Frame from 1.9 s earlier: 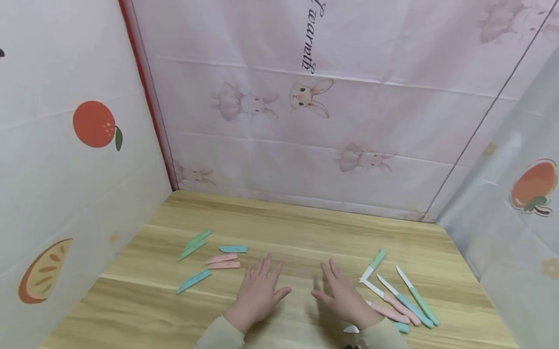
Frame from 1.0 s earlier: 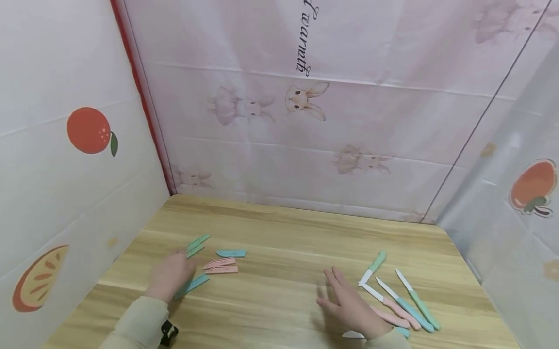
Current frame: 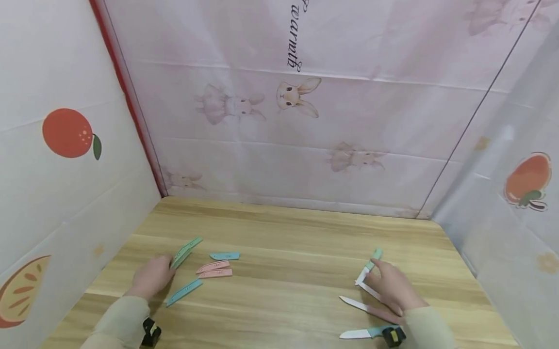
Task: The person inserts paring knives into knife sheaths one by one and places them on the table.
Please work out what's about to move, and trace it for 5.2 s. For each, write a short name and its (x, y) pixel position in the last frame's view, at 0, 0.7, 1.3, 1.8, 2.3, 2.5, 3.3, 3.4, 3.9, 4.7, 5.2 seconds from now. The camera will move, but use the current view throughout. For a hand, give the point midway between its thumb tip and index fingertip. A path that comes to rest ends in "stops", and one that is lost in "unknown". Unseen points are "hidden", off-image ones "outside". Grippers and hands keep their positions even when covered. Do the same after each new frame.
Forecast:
green knife sheath: (181, 258) (203, 263) (228, 267) (244, 265) (262, 267) (267, 266) (274, 272) (274, 273) stops
green-handled paring knife: (369, 268) (367, 268) (368, 264) (357, 247) (361, 263) (353, 266) (330, 274) (328, 275) (323, 276) (319, 277) (317, 280)
left hand: (170, 269) (195, 263) (223, 264) (239, 261) (258, 262) (261, 262) (270, 266) stops
right hand: (363, 267) (370, 261) (372, 267) (363, 250) (372, 254) (361, 256) (339, 263) (337, 264) (331, 266) (327, 267) (325, 269)

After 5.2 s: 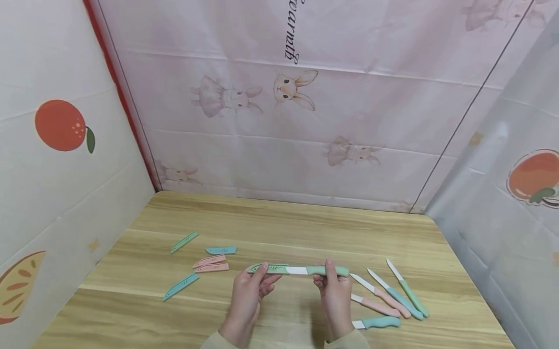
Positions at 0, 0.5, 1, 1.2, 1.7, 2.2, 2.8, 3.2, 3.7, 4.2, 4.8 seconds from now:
green knife sheath: (268, 269) (270, 271) (271, 273) (271, 273) (273, 274) (274, 275) (274, 276) (275, 277) (276, 278) (277, 279) (279, 261)
green-handled paring knife: (313, 270) (312, 272) (310, 274) (308, 274) (307, 277) (307, 277) (307, 278) (306, 279) (305, 280) (304, 281) (303, 262)
left hand: (265, 262) (267, 264) (268, 266) (268, 266) (269, 267) (271, 268) (272, 269) (272, 271) (273, 271) (274, 272) (270, 253)
right hand: (321, 261) (319, 263) (316, 264) (315, 265) (315, 267) (314, 268) (312, 268) (312, 269) (312, 270) (311, 271) (324, 257)

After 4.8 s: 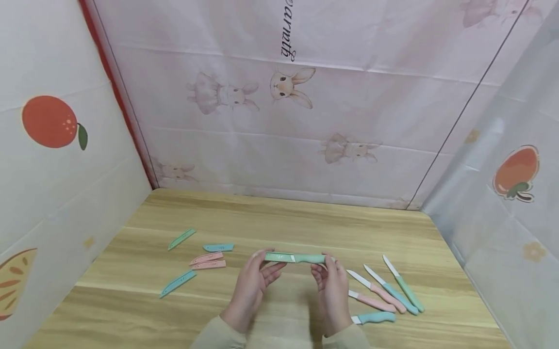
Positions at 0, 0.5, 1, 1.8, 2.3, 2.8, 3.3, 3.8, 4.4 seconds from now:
green knife sheath: (276, 257) (277, 241) (277, 238) (279, 247) stops
green-handled paring knife: (300, 258) (300, 243) (298, 239) (298, 247) stops
left hand: (266, 250) (257, 239) (262, 243) (265, 251) (265, 252) (254, 243) (204, 231) (173, 241) (174, 245)
right hand: (321, 253) (327, 243) (321, 245) (310, 252) (308, 259) (309, 260) (324, 256) (338, 259) (377, 258)

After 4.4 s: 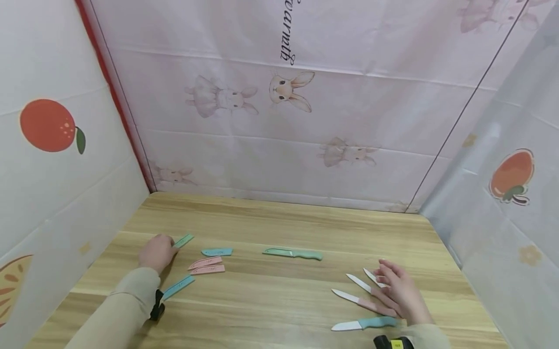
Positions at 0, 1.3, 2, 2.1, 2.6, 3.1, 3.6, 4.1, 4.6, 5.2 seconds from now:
green knife sheath: (181, 243) (179, 236) (221, 257) (230, 261) (255, 267) (261, 269) (265, 273) stops
green-handled paring knife: hidden (401, 285) (401, 275) (402, 270) (370, 259) (339, 268) (322, 272) (318, 274) (314, 275) (311, 276)
left hand: (172, 249) (176, 239) (218, 257) (226, 258) (250, 262) (257, 265) (262, 268) stops
right hand: (377, 262) (400, 291) (404, 274) (407, 269) (380, 257) (350, 262) (335, 263) (331, 265) (325, 268) (323, 269)

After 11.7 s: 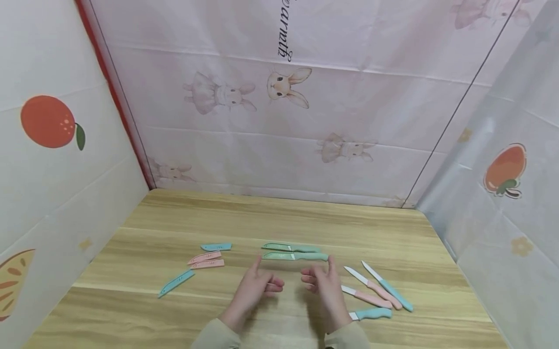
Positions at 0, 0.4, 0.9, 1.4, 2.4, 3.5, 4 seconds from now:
blue knife sheath: (176, 282) (176, 282) (176, 282) (176, 282) (176, 282) (182, 284) (186, 273)
left hand: (261, 263) (259, 264) (259, 263) (257, 263) (175, 269) (176, 284) (185, 270)
right hand: (319, 259) (312, 260) (305, 262) (304, 262) (342, 258) (356, 307) (359, 312)

